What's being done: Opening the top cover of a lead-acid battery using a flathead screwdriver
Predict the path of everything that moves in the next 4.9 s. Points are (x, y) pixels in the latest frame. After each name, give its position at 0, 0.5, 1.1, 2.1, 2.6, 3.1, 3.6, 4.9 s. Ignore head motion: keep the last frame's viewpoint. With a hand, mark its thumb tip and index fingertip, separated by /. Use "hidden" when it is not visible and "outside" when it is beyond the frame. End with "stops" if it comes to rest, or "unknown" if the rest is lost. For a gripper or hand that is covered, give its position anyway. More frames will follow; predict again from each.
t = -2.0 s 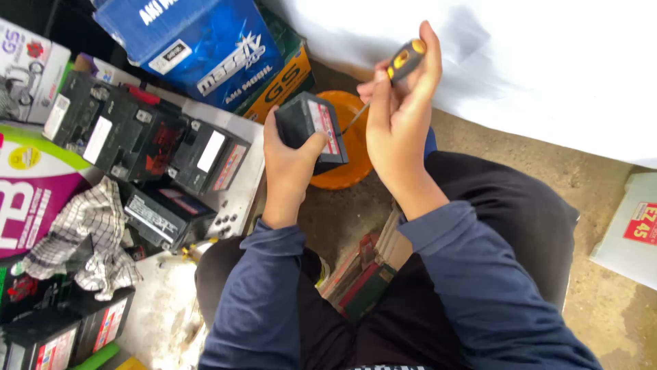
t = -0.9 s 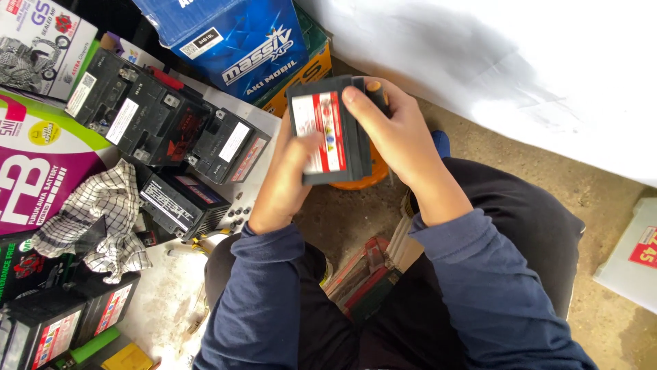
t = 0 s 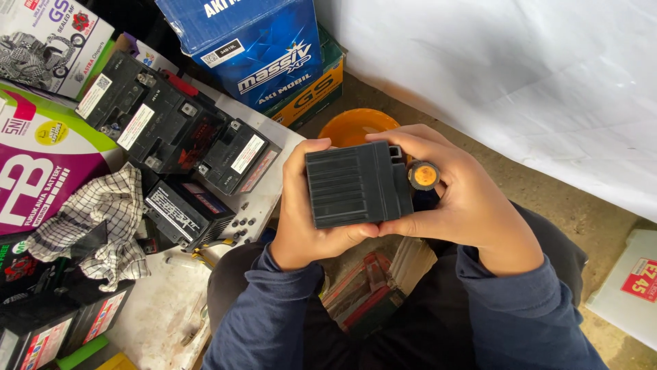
small black battery with red and white warning label: (356, 185) (320, 152) (332, 155) (349, 165) (350, 165) (350, 166) (309, 158) (351, 145)
flathead screwdriver with gray and orange handle: (423, 175) (463, 127) (494, 124) (256, 235) (238, 199) (248, 191) (249, 203) (249, 203)
left hand: (377, 231)/(321, 142) (262, 137)/(315, 106) (311, 139)/(321, 119) (354, 146)/(314, 144) (358, 144)/(322, 147) (358, 144)/(324, 151) (333, 147)/(317, 150) (337, 112)/(334, 100)
right hand: (382, 243)/(370, 141) (531, 101)/(480, 109) (571, 102)/(548, 82) (247, 238)/(238, 232) (253, 216)/(248, 215) (268, 207)/(263, 204) (314, 194)/(286, 155) (381, 149)/(414, 99)

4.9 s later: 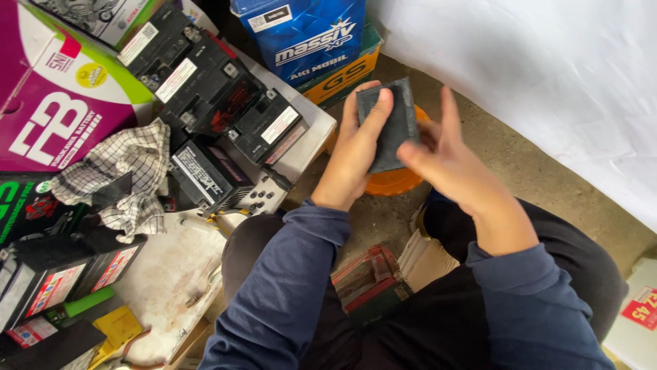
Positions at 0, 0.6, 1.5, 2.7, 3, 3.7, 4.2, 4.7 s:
small black battery with red and white warning label: (388, 125) (393, 142) (396, 132) (404, 152) (400, 141) (392, 133) (378, 113) (390, 103)
left hand: (386, 87)/(377, 78) (395, 112)/(387, 93) (399, 103)/(388, 78) (411, 118)/(402, 93) (405, 111)/(394, 82) (430, 119)/(369, 90) (396, 106)/(353, 86) (377, 90)/(362, 82)
right hand: (420, 131)/(454, 90) (461, 100)/(434, 61) (506, 81)/(463, 39) (486, 92)/(453, 48) (499, 82)/(461, 49) (449, 87)/(414, 82) (471, 113)/(463, 100) (316, 198)/(319, 178)

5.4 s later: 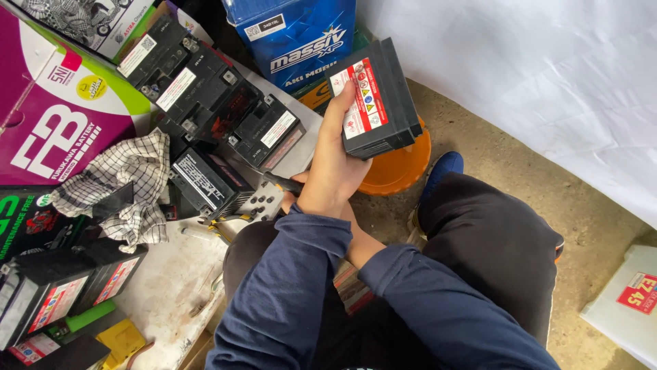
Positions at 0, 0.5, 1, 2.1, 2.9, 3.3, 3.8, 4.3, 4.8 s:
small black battery with red and white warning label: (375, 100) (351, 97) (353, 99) (357, 108) (367, 108) (369, 104) (377, 118) (377, 107) (374, 106)
flathead screwdriver with gray and orange handle: (277, 181) (440, 132) (547, 102) (516, 106) (507, 103) (521, 96) (521, 101) (515, 107) (496, 114)
left hand: (349, 79)/(371, 86) (314, 79)/(346, 82) (318, 94)/(352, 80) (334, 97)/(358, 90) (343, 93)/(365, 90) (345, 88)/(363, 88) (355, 91)/(378, 94) (356, 94)/(371, 91) (357, 97)/(366, 88)
right hand: (320, 191)/(326, 169) (469, 122)/(466, 108) (617, 95)/(608, 65) (549, 88)/(572, 66) (531, 84)/(564, 57) (555, 77)/(596, 44) (565, 78)/(607, 55) (554, 81)/(580, 71) (535, 90)/(550, 77)

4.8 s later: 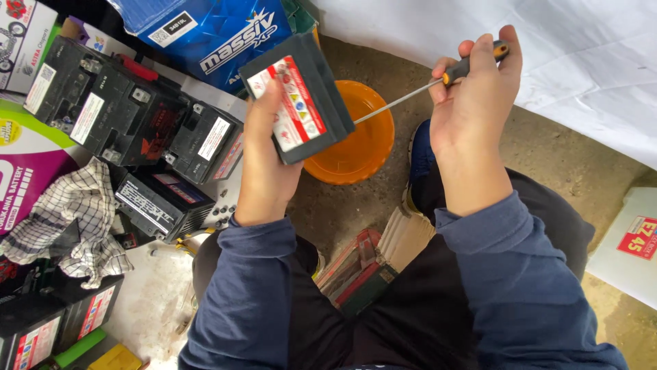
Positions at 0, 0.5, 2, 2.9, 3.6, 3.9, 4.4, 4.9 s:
small black battery with red and white warning label: (298, 98) (319, 99) (330, 117) (331, 112) (326, 124) (330, 118) (317, 124) (326, 118)
flathead screwdriver with gray and orange handle: (445, 78) (486, 49) (483, 60) (481, 56) (484, 65) (491, 58) (501, 58) (518, 53)
left hand: (270, 93)/(287, 78) (337, 112)/(290, 64) (348, 128)/(306, 88) (350, 124)/(303, 88) (348, 129)/(303, 96) (349, 126)/(303, 92) (337, 124)/(292, 90) (343, 128)/(299, 90)
right hand: (490, 38)/(511, 16) outside (544, 4)/outside (553, 7)/outside (556, 7)/outside outside (571, 5)/outside (591, 6)/outside

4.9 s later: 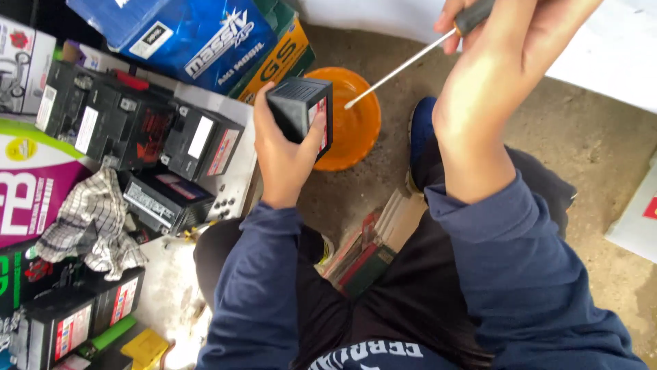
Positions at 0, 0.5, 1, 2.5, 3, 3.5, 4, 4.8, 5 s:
flathead screwdriver with gray and orange handle: (458, 30) (463, 42) (463, 40) (434, 54) (435, 56) (437, 46) (437, 47) (437, 51) (441, 51)

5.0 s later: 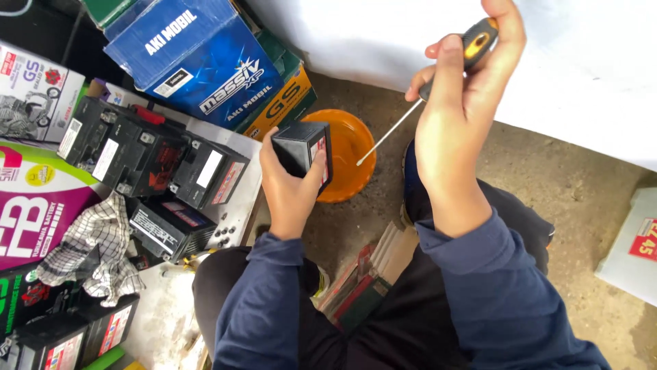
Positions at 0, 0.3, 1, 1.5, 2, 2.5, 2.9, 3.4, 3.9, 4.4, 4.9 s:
small black battery with red and white warning label: (303, 154) (307, 152) (307, 151) (298, 147) (302, 155) (265, 165) (268, 169) (283, 169) (278, 172) (279, 166) (289, 169)
flathead screwdriver with gray and orange handle: (424, 96) (423, 98) (424, 94) (418, 94) (425, 93) (408, 82) (394, 82) (375, 86) (359, 97) stops
left hand: (319, 155)/(276, 130) (324, 158)/(280, 129) (323, 159)/(279, 128) (314, 147)/(274, 117) (302, 147)/(274, 122) (227, 154)/(253, 145) (224, 152)/(253, 145) (237, 150)/(265, 149) (240, 153)/(258, 135) (247, 150)/(265, 141) (245, 145)/(277, 149)
right hand: (451, 43)/outside (451, 42)/outside (447, 44)/(490, 2) (442, 42)/(484, 0) (452, 40)/outside (455, 36)/(482, 5) (438, 42)/(469, 6) (412, 48)/(447, 16) (383, 67)/(418, 39) (379, 77)/(413, 57) (387, 69)/(426, 26)

